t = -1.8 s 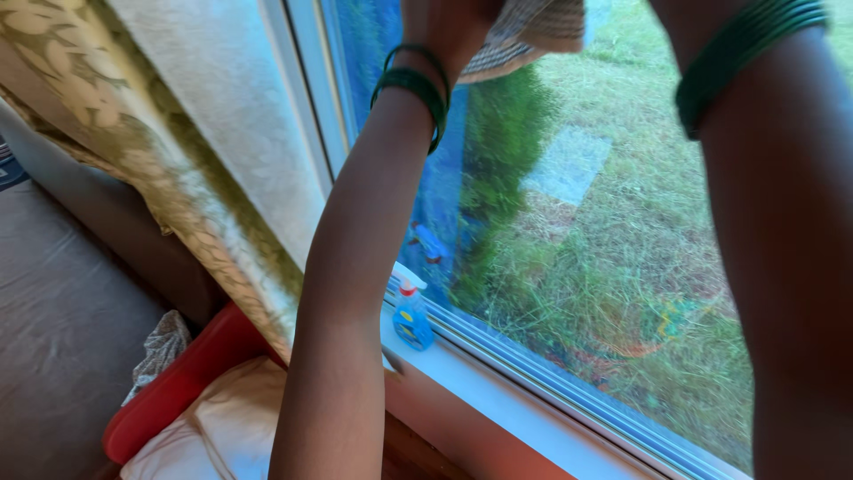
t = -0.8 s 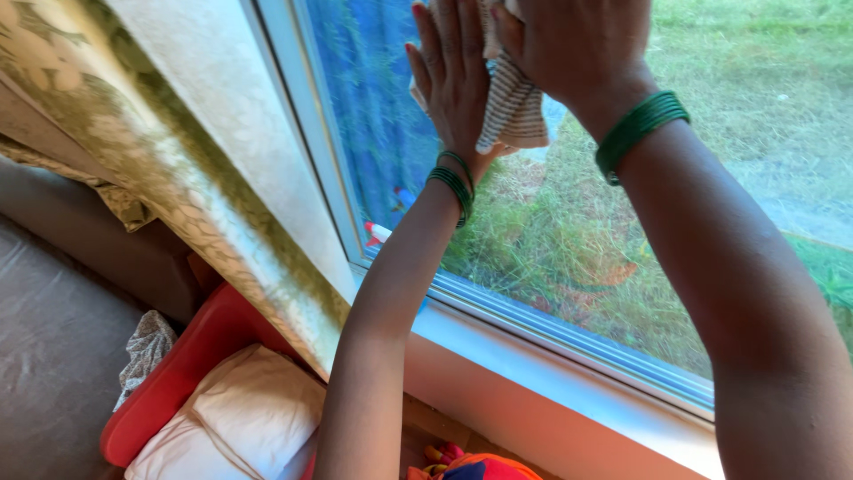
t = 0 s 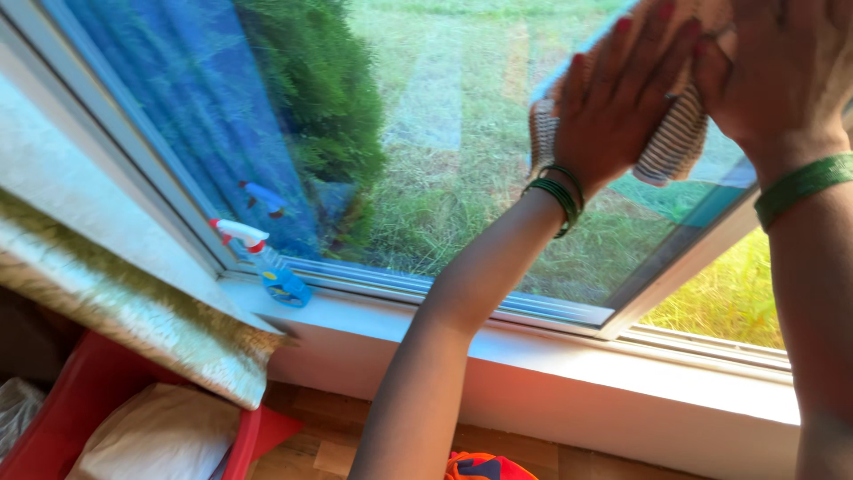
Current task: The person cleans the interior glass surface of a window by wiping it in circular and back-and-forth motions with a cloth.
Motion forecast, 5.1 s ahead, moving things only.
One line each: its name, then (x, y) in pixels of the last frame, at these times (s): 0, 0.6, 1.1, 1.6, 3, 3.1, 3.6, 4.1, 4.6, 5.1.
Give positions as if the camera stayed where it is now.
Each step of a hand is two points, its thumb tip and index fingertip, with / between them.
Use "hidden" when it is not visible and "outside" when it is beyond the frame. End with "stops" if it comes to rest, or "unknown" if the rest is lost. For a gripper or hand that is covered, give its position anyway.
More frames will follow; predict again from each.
striped cleaning cloth: (673, 80) (652, 97) (443, 105) (424, 181) (668, 235) (662, 232) (573, 207) (447, 201) (426, 212) (510, 217)
left hand: (668, 86)/(685, 27) (640, 123)/(656, 76) (434, 159)/(424, 123) (426, 218)/(405, 191) (646, 245)/(673, 221) (640, 245)/(668, 222) (555, 232)/(560, 207) (456, 235)/(428, 208) (467, 245)/(413, 216) (503, 251)/(493, 222)
right hand: (729, 62)/(741, 19) (699, 86)/(728, 17) (431, 119)/(417, 70) (397, 183)/(370, 158) (678, 237)/(706, 200) (678, 234)/(713, 194) (572, 212)/(597, 172) (424, 206)/(409, 177) (410, 217)/(389, 192) (497, 222)/(483, 199)

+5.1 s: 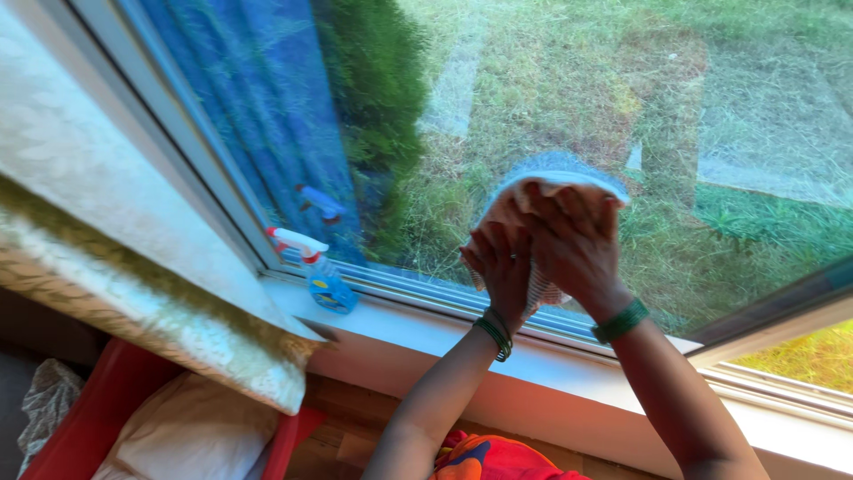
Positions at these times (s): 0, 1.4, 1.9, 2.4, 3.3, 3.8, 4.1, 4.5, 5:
striped cleaning cloth: (544, 224) (620, 286) (546, 223) (387, 123) (306, 76) (496, 70) (639, 97) (805, 142) (708, 272)
left hand: (531, 258)/(522, 227) (608, 295)/(621, 280) (525, 242)/(531, 222) (431, 172)/(360, 135) (403, 110)/(303, 100) (563, 116)/(472, 71) (670, 159)/(612, 97) (782, 194)/(791, 144) (687, 286)/(716, 263)
right hand: (532, 231)/(519, 204) (621, 290)/(646, 264) (541, 235)/(547, 197) (364, 132)/(342, 94) (281, 76)/(246, 38) (492, 51)/(452, 10) (658, 99)/(623, 50) outside (714, 273)/(757, 241)

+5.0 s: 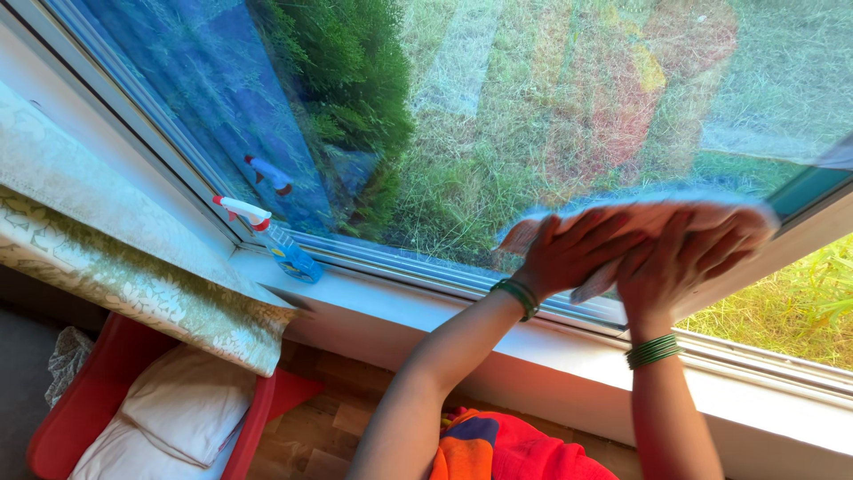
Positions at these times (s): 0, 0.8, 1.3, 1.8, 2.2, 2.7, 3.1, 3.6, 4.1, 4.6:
striped cleaning cloth: (637, 237) (526, 293) (508, 213) (462, 199) (440, 253) (433, 254) (385, 171) (401, 219) (436, 269) (473, 284)
left hand: (617, 251)/(639, 228) (524, 313)/(524, 285) (501, 227)/(489, 199) (453, 209)/(440, 183) (435, 264)/(424, 250) (432, 267)/(418, 246) (393, 191)/(351, 171) (414, 228)/(369, 217) (443, 287)/(421, 263) (471, 307)/(463, 276)
right hand: (647, 239)/(686, 206) (535, 312)/(543, 282) (507, 230)/(507, 197) (466, 214)/(458, 185) (447, 266)/(435, 244) (436, 268)/(422, 244) (377, 195)/(364, 169) (403, 238)/(386, 218) (448, 283)/(430, 263) (495, 303)/(486, 279)

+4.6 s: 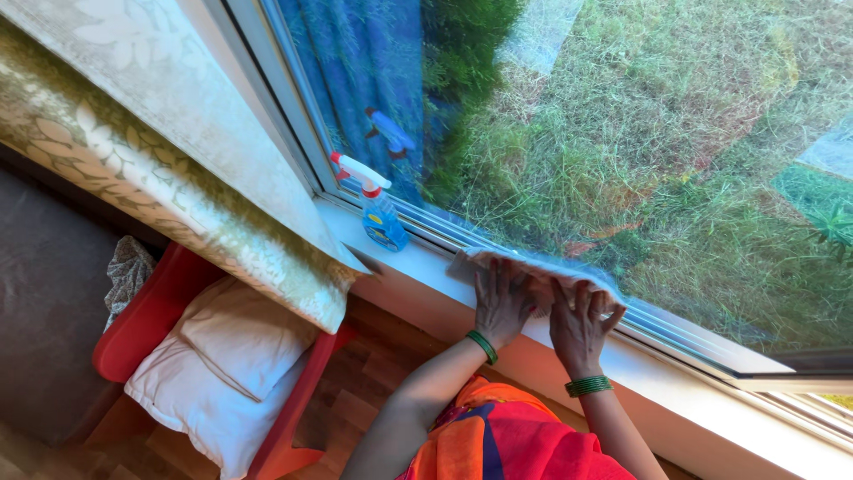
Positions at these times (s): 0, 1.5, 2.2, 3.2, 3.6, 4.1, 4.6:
striped cleaning cloth: (540, 283) (562, 296) (710, 265) (645, 315) (595, 307) (548, 255) (477, 227)
left hand: (533, 307)/(531, 272) (544, 304)/(564, 293) (675, 274)/(708, 261) (635, 333)/(672, 326) (596, 312)/(621, 302) (521, 258)/(539, 246) (462, 245)/(456, 216)
right hand: (561, 307)/(556, 280) (571, 320)/(593, 303) (714, 286)/(790, 272) (641, 332)/(693, 327) (595, 327)/(640, 315) (550, 274)/(565, 250) (489, 237)/(465, 216)

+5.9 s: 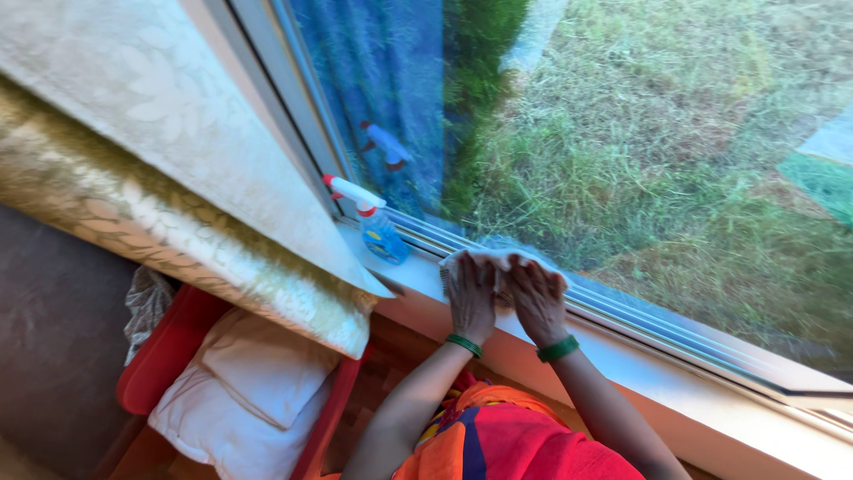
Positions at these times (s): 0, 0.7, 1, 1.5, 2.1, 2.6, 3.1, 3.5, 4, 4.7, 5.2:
striped cleaning cloth: (503, 276) (646, 285) (765, 255) (747, 288) (650, 313) (753, 306) outside (807, 284) (685, 312) (730, 253) (806, 161)
left hand: (495, 293)/(489, 262) (638, 303)/(671, 290) (738, 254)/(801, 257) (725, 298)/(766, 290) (643, 313)/(677, 312) (748, 316)/(786, 294) outside (804, 300)/outside (672, 322)/(708, 314) (669, 240)/(703, 229) (759, 149)/(823, 115)
right hand: (520, 290)/(508, 269) (650, 290)/(712, 279) (758, 262)/outside (739, 298)/(843, 311) (653, 328)/(715, 322) (767, 316)/(839, 308) outside (802, 291)/outside (679, 329)/(749, 328) (719, 260)/(797, 238) (803, 187)/outside

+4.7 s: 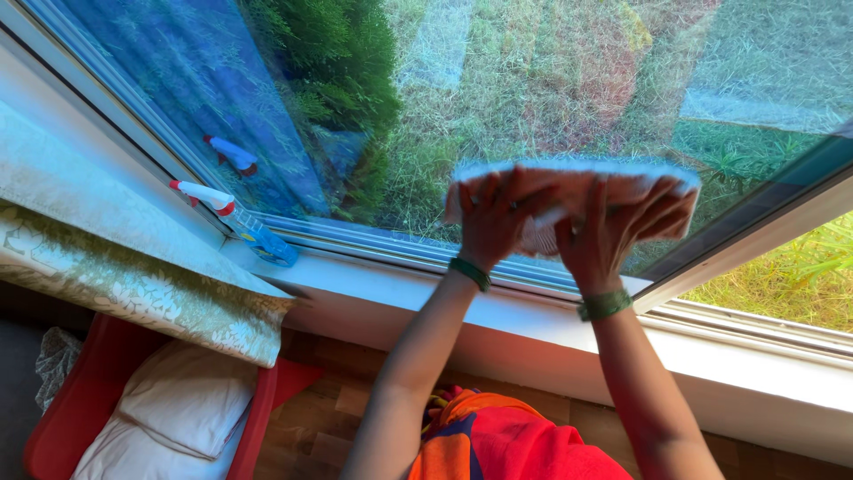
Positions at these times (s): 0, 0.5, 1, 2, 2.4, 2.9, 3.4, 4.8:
striped cleaning cloth: (570, 203) (545, 107) (503, 219) (448, 216) (402, 95) (405, 196) (428, 248) (546, 155)
left hand: (531, 205)/(548, 187) (518, 106)/(541, 70) (478, 222)/(489, 207) (429, 220)/(439, 200) (379, 101)/(387, 68) (390, 193)/(374, 174) (407, 255)/(407, 236) (537, 164)/(545, 131)
right hand: (565, 211)/(599, 176) (554, 128)/(622, 67) (516, 229)/(543, 202) (460, 236)/(482, 203) (416, 125)/(450, 73) (419, 209)/(429, 177) (440, 260)/(444, 245) (574, 170)/(623, 123)

